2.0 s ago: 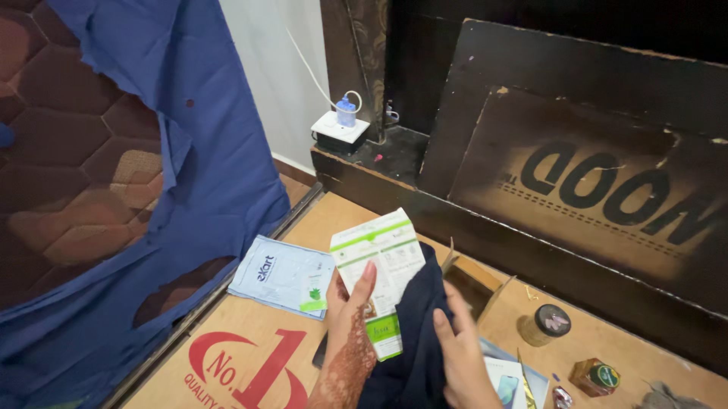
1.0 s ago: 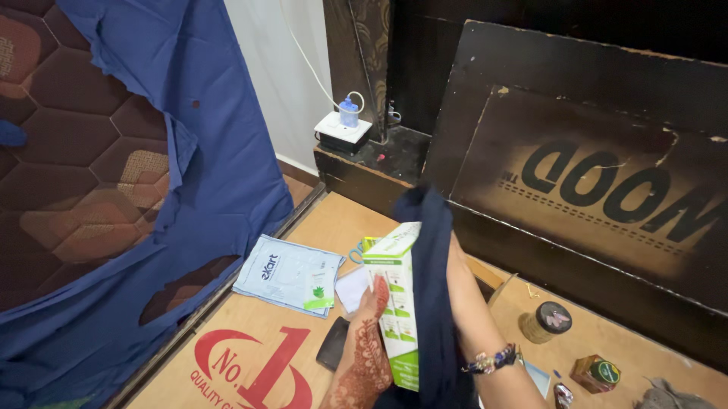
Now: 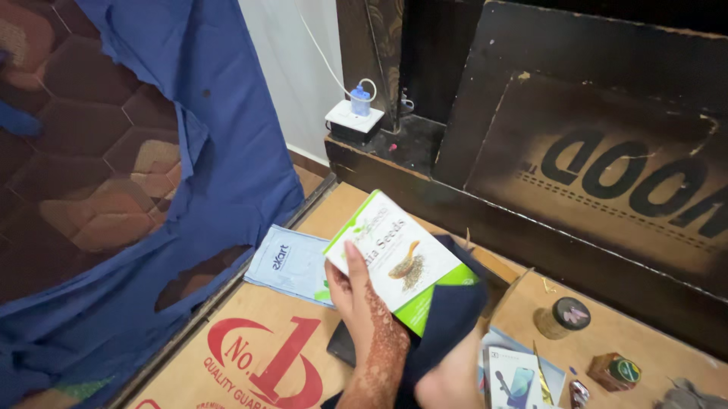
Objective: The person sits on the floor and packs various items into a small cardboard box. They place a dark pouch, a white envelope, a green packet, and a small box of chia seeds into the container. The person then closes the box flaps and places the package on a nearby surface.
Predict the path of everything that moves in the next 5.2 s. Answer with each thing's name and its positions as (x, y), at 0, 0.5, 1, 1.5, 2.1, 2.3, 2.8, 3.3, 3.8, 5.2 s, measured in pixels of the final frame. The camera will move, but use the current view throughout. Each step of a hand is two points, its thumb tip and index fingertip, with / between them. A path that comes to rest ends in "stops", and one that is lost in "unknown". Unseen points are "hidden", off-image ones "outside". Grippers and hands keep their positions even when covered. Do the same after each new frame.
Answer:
green and white chia seeds box: (396, 259) (400, 276) (349, 260) (359, 281) (347, 285) (344, 286) (327, 285) (300, 301) (293, 320) (293, 320)
navy blue cloth: (446, 318) (456, 332) (419, 373) (409, 373) (409, 373) (409, 373) (409, 373) (409, 373) (400, 380) (608, 339)
small brown cardboard box: (496, 278) (496, 278) (496, 278) (474, 285) (487, 274) (465, 271) (477, 255) (469, 290) (470, 289) (468, 267)
left hand: (346, 248)/(354, 237) (355, 258)/(368, 247) (296, 236)/(308, 229) (319, 246)/(325, 245) (301, 252)/(307, 251) (301, 253)/(307, 253) (281, 258)/(289, 259) (252, 303)/(269, 299) (319, 273)/(284, 265) (462, 309)/(465, 243)
right hand: (482, 276)/(441, 253) (477, 297)/(455, 278) (349, 398)/(353, 370) (449, 321)/(456, 296) (523, 318)/(529, 306) (519, 279)/(522, 267) (528, 282)/(537, 268) (439, 353)/(442, 317) outside/(408, 390) (697, 325)/(694, 312)

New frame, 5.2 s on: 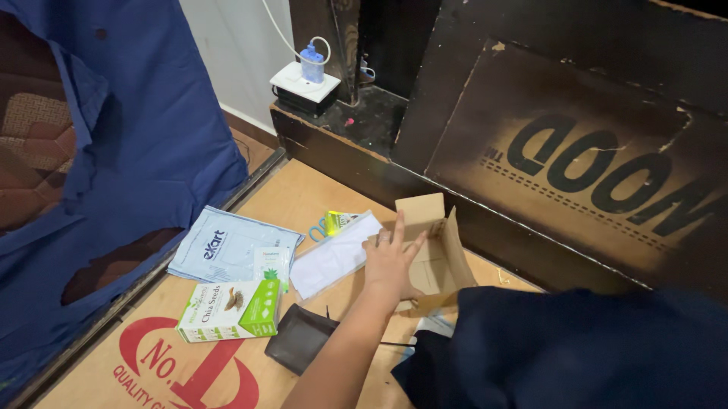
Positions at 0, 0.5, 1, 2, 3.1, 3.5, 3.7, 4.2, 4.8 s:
navy blue cloth: (569, 347) (549, 340) (525, 333) (411, 356) (436, 342) (402, 364) (406, 353) (434, 345) (404, 356)
small brown cardboard box: (427, 259) (408, 246) (441, 259) (431, 274) (428, 257) (440, 284) (435, 280) (432, 257) (354, 174)
left hand: (418, 303)/(424, 232) (445, 291)/(427, 253) (444, 314)/(457, 289) (388, 264)/(399, 229) (428, 271)/(420, 253) (422, 314)/(422, 259) (420, 311)/(418, 260) (423, 295)/(409, 259) (360, 234)/(349, 175)

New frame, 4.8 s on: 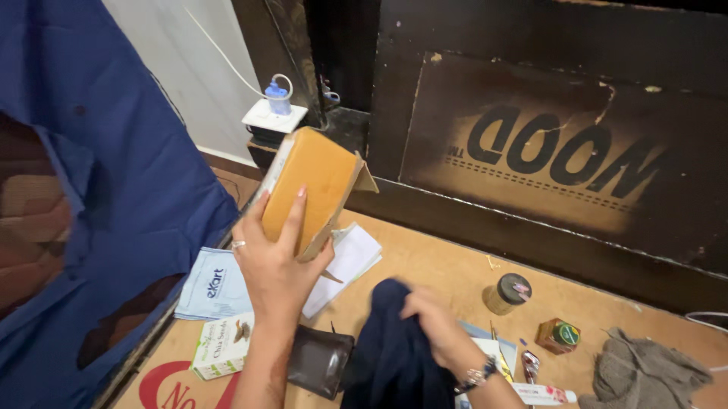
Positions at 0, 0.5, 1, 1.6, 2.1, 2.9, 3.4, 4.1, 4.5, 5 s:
green and white chia seeds box: (224, 345) (224, 345) (224, 345) (224, 345) (245, 341) (443, 229) (423, 260) (414, 273) (409, 282) (387, 293)
navy blue cloth: (392, 352) (383, 363) (379, 373) stops
small brown cardboard box: (313, 193) (286, 197) (403, 247) (407, 256) (407, 256) (398, 239) (421, 266) (414, 269) (410, 275) (403, 275)
left hand: (330, 246)/(307, 195) (302, 240)/(253, 196) (367, 256)/(368, 249) (317, 299)/(306, 283) (235, 376)/(241, 313) (432, 266)/(412, 263) (390, 288)/(383, 269) (372, 290)/(361, 276) (370, 291)/(358, 277) (363, 295)/(350, 281)
right hand: (408, 308)/(394, 291) (381, 351)/(365, 337) (438, 282)/(428, 280) (445, 298)/(457, 291) (424, 310)/(431, 296) (455, 230)/(481, 205) (438, 250)/(459, 233) (437, 268)/(449, 249) (441, 271)/(446, 266) (448, 317)/(446, 305)

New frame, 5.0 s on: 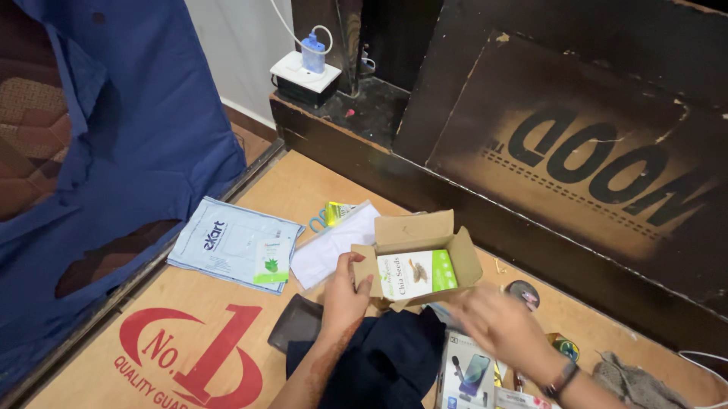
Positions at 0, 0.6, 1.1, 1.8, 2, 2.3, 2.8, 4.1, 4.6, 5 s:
small brown cardboard box: (416, 265) (414, 267) (411, 268) (411, 265) (409, 265) (413, 263) (414, 263) (403, 255) stops
white wireless microphone box: (469, 371) (474, 365) (412, 250) (412, 268) (413, 267) (421, 268) (411, 268) stops
white and green sachet: (272, 261) (272, 261) (272, 261) (272, 261) (272, 261) (272, 261) (272, 261) (272, 261) (267, 266) (362, 247)
left hand: (371, 278)/(361, 262) (366, 281)/(355, 260) (367, 284)/(357, 263) (366, 284)/(355, 263) (364, 284)/(354, 263) (369, 286)/(356, 261) (381, 288)/(383, 270) (316, 252)/(299, 253) (275, 262)/(243, 263) (349, 240)/(345, 238)
right hand: (459, 316)/(460, 303) (489, 382)/(466, 327) (420, 250)/(421, 231) (413, 288)/(423, 248) (421, 283)/(425, 252) (459, 268)/(454, 260) (496, 327)/(495, 319) (417, 271)/(420, 267) (418, 273)/(422, 270) (393, 255)/(393, 244)

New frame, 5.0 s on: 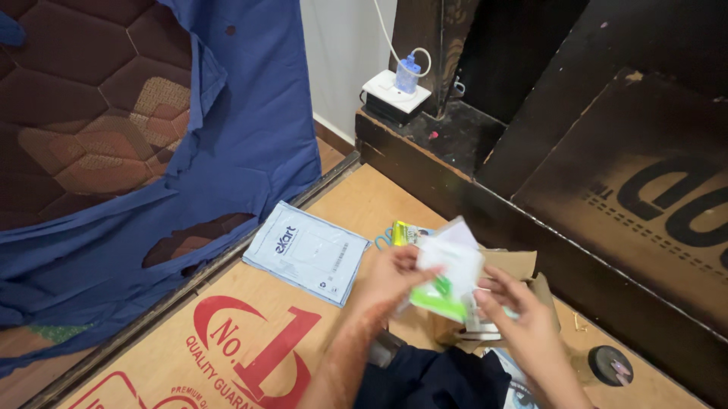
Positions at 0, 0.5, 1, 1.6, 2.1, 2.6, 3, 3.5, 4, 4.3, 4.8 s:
white and green sachet: (447, 278) (514, 290) (530, 299) (525, 297) (538, 295) (539, 298) (530, 306) (539, 344) (551, 338) (597, 314) (523, 294)
white and green sachet: hidden hidden (437, 263) (437, 263) (445, 255) (442, 240) (494, 259) (536, 324) (531, 345) (522, 297) hidden
long white packet in clear plastic: (455, 235) (424, 267) (414, 277) (319, 286) (314, 296) stops
left hand: (433, 269)/(427, 265) (406, 285)/(384, 266) (398, 289)/(378, 272) (317, 280)/(303, 264) (433, 264)/(428, 236) (429, 251)/(419, 242) (452, 266)/(459, 266) (523, 322)/(519, 302) (501, 295)/(505, 309) (485, 271)/(498, 275) (466, 300)/(455, 256)
right hand: (482, 295)/(480, 282) (521, 282)/(516, 274) (540, 288)/(530, 282) (547, 283)/(528, 280) (558, 287)/(543, 284) (561, 289)/(545, 283) (554, 296)/(533, 284) (562, 324)/(536, 314) (560, 323)/(536, 312) (612, 300)/(583, 286) (522, 284)/(537, 255)

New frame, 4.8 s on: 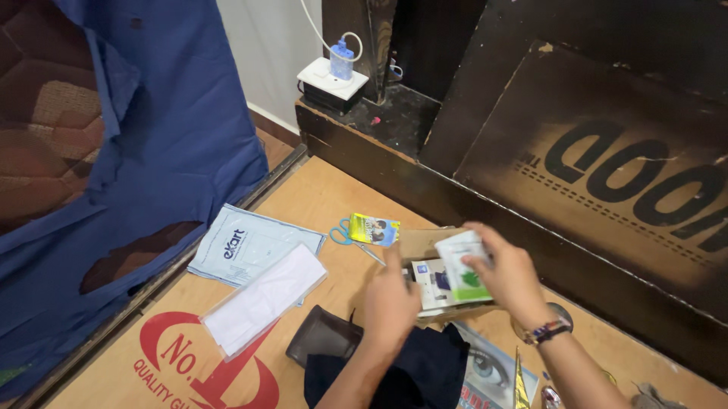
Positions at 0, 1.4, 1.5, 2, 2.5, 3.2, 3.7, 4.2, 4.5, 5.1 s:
white and green sachet: (466, 267) (465, 270) (465, 270) (474, 285) stops
gold foil cone: (520, 384) (520, 384) (520, 384) (520, 384) (520, 384) (520, 384) (533, 395) outside outside (517, 386)
small shiny silver and red wrapper: (551, 398) (551, 398) (551, 398) (551, 398) outside (551, 400) (535, 390) (521, 381) (525, 383) (532, 352)
left hand: (413, 282)/(397, 241) (385, 288)/(375, 255) (386, 287)/(375, 253) (407, 297)/(401, 258) (458, 351)/(451, 310) (449, 346)/(448, 337) (445, 347)/(444, 336) (443, 346)/(443, 336) (442, 345)/(441, 336) (438, 326)/(410, 325)
right hand: (463, 259)/(474, 228) (448, 298)/(458, 264) (448, 298)/(461, 265) (532, 304)/(529, 300) (549, 404)/(544, 396) outside/(556, 400) outside/(537, 374) (521, 391)/(523, 380) (508, 390)/(530, 386) (528, 367)/(529, 372)

